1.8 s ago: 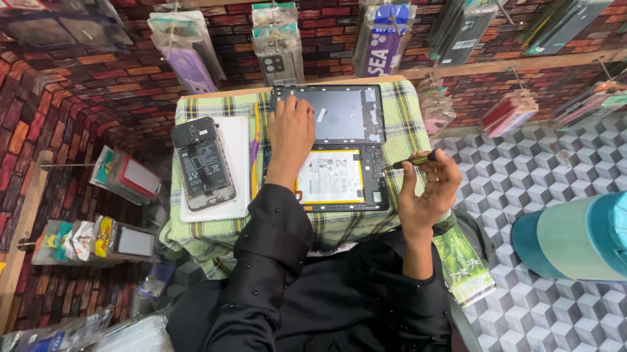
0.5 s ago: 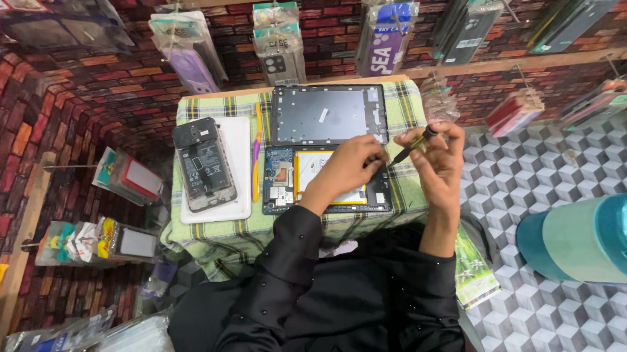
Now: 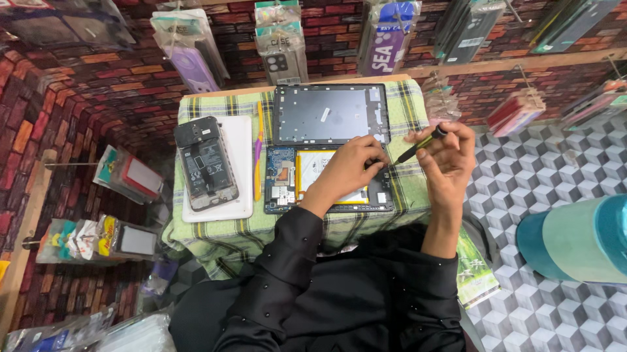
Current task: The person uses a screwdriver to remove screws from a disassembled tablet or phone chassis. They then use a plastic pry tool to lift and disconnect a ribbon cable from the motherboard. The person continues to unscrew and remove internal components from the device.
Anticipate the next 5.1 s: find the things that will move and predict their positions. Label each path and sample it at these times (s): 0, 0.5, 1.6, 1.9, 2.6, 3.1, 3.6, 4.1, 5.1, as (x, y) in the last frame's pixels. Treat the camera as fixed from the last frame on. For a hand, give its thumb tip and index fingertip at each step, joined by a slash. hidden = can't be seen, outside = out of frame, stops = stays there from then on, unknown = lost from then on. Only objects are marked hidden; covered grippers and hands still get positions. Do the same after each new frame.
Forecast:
black and green precision screwdriver: (417, 146) (416, 147) (422, 143) (419, 144) (423, 142) (424, 143) (418, 146) (412, 146) (395, 159)
small black tweezers: (371, 163) (370, 161) (370, 162) (370, 161) (372, 165) hidden hidden hidden (361, 151)
left hand: (382, 166)/(385, 164) (382, 166)/(386, 163) (383, 165)/(387, 163) (382, 165)/(386, 163) (384, 174)/(384, 169) (342, 126)/(347, 115) (349, 132)/(354, 119) (351, 136)/(357, 125) (370, 148)/(373, 137)
right hand: (414, 152)/(441, 128) (412, 153)/(439, 126) (418, 149)/(450, 121) (411, 151)/(444, 123) (415, 147)/(453, 120) (418, 148)/(456, 125) (410, 151)/(446, 124) (406, 152)/(437, 124) (389, 168)/(408, 145)

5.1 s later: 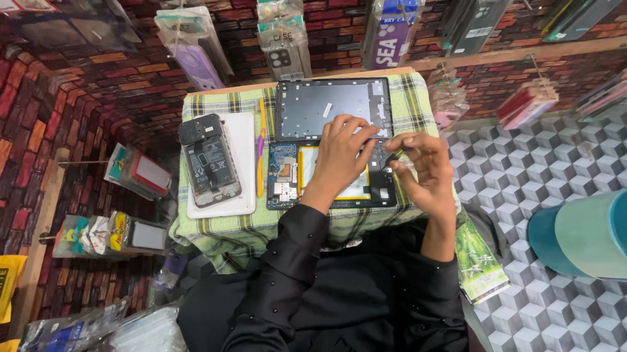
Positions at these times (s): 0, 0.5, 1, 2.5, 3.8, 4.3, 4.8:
black and green precision screwdriver: (398, 154) (403, 149) (406, 150) (409, 146) (430, 137) (426, 135) (410, 135)
small black tweezers: (363, 146) (374, 151) (374, 152) (373, 153) (369, 151) (323, 130) (324, 131)
left hand: (373, 143)/(376, 132) (382, 158)/(382, 145) (382, 159)/(381, 150) (381, 160)/(381, 152) (383, 158)/(385, 152) (340, 117)/(339, 115) (333, 119)/(334, 105)
right hand: (392, 163)/(411, 139) (398, 155)/(426, 133) (406, 155)/(431, 136) (408, 151)/(434, 125) (421, 142)/(467, 127) (417, 139)/(462, 129) (400, 141)/(438, 126)

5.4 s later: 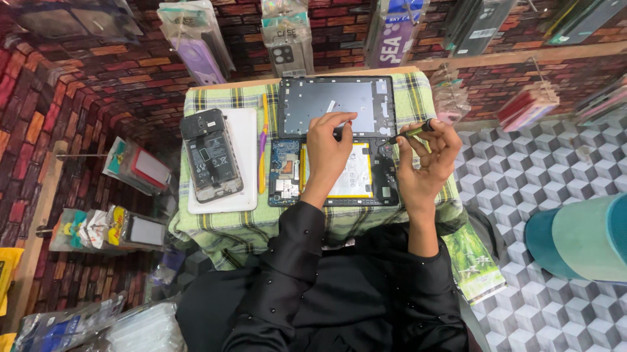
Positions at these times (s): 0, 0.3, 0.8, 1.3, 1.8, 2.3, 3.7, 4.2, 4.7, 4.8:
small black tweezers: (339, 131) (342, 135) (350, 138) (362, 138) (367, 137) (367, 140) stops
left hand: (348, 126)/(355, 116) (353, 128)/(358, 120) (357, 133)/(364, 128) (364, 140)/(370, 135) (369, 143)/(373, 137) (368, 144)/(373, 138) (372, 145)/(375, 144) stops
right hand: (401, 139)/(435, 122) (402, 139)/(436, 123) (397, 137)/(430, 118) (399, 136)/(426, 110) (397, 135)/(431, 117) (403, 135)/(437, 118) (406, 129)/(443, 124) stops

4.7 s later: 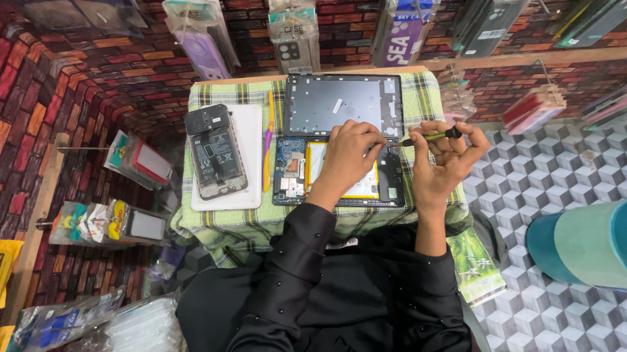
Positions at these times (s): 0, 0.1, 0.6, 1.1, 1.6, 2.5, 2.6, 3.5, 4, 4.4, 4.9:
black and green precision screwdriver: (428, 138) (428, 137) (428, 137) (428, 138) (420, 132) (422, 120) (423, 120) (423, 134) (422, 130) stops
right hand: (416, 132)/(456, 127) (415, 133)/(456, 126) (415, 134)/(456, 127) (416, 133)/(456, 127) (408, 132)/(441, 118) (418, 124)/(449, 106) (420, 124)/(452, 107) (434, 129)/(463, 110) stops

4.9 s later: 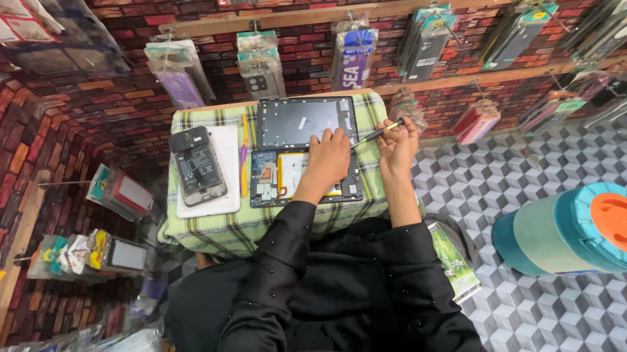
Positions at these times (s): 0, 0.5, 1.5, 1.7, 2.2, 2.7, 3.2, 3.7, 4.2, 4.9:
black and green precision screwdriver: (378, 132) (376, 133) (366, 126) (366, 126) (364, 127) (364, 127) (364, 127) (348, 120) (353, 122) (358, 119)
left hand: (346, 153)/(343, 150) (304, 121)/(301, 119) (306, 131)/(304, 128) (307, 131)/(304, 128) (306, 131)/(304, 129) (307, 132)/(305, 129) (307, 133)/(305, 129) (323, 147)/(318, 140) (329, 157)/(325, 151) (330, 156)/(325, 151)
right hand: (387, 132)/(405, 117) (387, 132)/(403, 117) (366, 127)/(387, 107) (365, 127)/(386, 107) (363, 127)/(384, 107) (362, 126)/(384, 107) (361, 127)/(383, 107) (347, 125)/(357, 98) (350, 125)/(364, 99) (359, 119)/(373, 95)

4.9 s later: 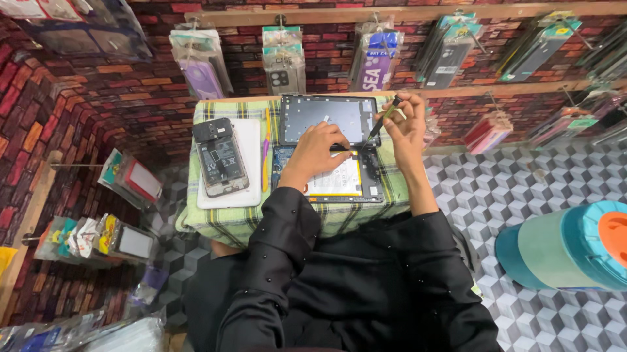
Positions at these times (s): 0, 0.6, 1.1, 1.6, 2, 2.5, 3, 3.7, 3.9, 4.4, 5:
black and green precision screwdriver: (382, 120) (383, 120) (382, 119) (381, 121) (388, 117) (396, 115) (396, 116) (385, 120) (384, 121) (381, 122) (378, 124)
small black tweezers: (340, 148) (340, 146) (339, 147) (340, 149) (340, 145) hidden hidden (356, 143) stops
left hand: (350, 156)/(345, 150) (349, 155)/(344, 150) (349, 156)/(344, 149) (348, 155)/(345, 149) (349, 151)/(346, 147) (358, 145)/(353, 141) (360, 144)/(356, 143) (356, 144)/(356, 143) stops
right hand: (382, 121)/(399, 97) (377, 119)/(398, 96) (383, 121)/(399, 97) (381, 118)/(400, 92) (390, 119)/(410, 94) (400, 115)/(422, 92) (401, 117)/(421, 95) (384, 120)/(404, 96) (384, 121)/(403, 96) (380, 124)/(398, 99) (371, 128)/(389, 101)

